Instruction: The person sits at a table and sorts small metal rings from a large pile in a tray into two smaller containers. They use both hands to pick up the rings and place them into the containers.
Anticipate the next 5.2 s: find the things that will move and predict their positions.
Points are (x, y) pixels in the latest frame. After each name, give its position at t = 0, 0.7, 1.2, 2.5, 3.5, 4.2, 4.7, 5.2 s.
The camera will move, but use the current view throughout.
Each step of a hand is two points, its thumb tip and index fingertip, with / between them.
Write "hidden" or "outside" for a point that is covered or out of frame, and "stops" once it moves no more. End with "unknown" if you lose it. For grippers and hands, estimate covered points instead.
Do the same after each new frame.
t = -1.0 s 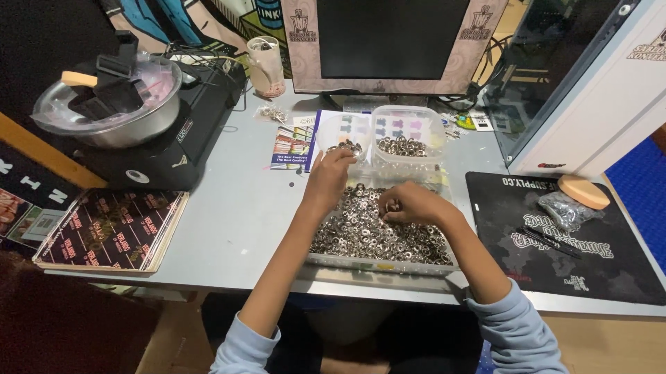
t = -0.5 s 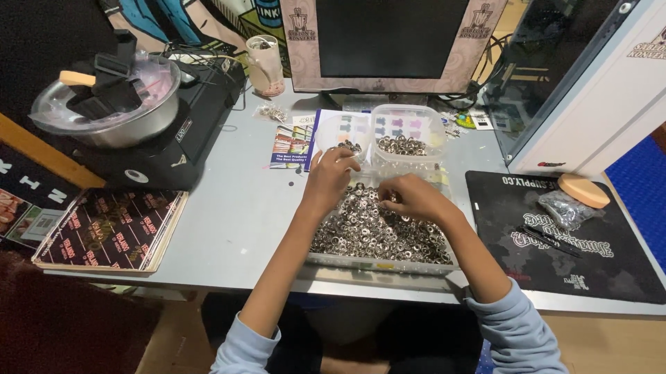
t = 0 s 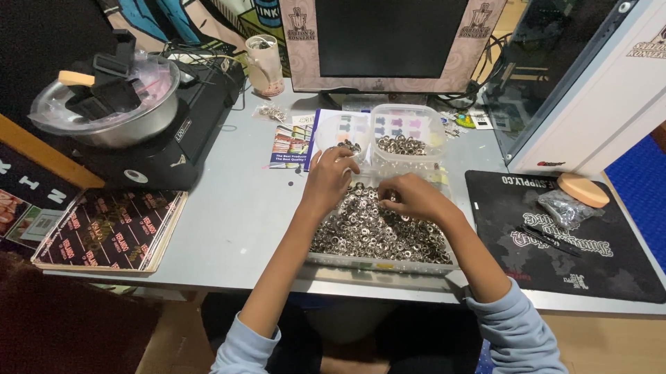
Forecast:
small metal ring: hidden hidden (378, 187) (355, 152) hidden hidden hidden hidden
small metal ring: hidden hidden hidden hidden (377, 175) (371, 171) (356, 154) hidden
left hand: (348, 175)/(356, 176) (353, 173)/(361, 173) (360, 173)/(368, 173) (353, 157)/(353, 153) (373, 181)/(380, 168) (372, 174)/(372, 168) (351, 163)/(357, 156) (367, 174)/(369, 158)
right hand: (383, 206)/(375, 198) (381, 203)/(374, 195) (381, 190)/(374, 185) (391, 213)/(388, 210) (381, 176)/(379, 175) (387, 199)/(376, 195) (384, 216)/(381, 211) (380, 186)/(375, 183)

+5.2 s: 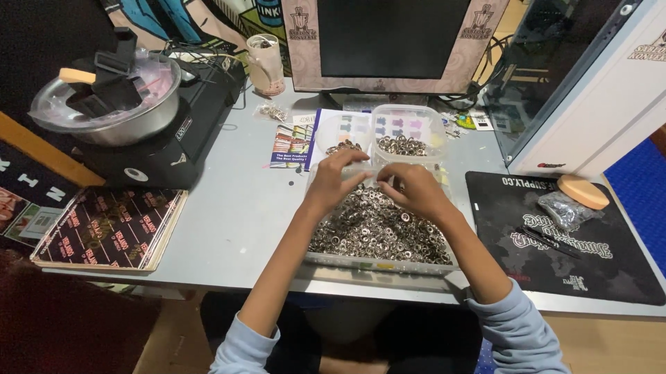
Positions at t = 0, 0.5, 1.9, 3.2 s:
left hand: (368, 174)/(370, 158) (373, 180)/(373, 172) (348, 164)/(355, 156) (350, 161)/(351, 155)
right hand: (381, 186)/(376, 183) (383, 175)/(377, 170) (395, 209)/(395, 206) (395, 208)/(394, 204)

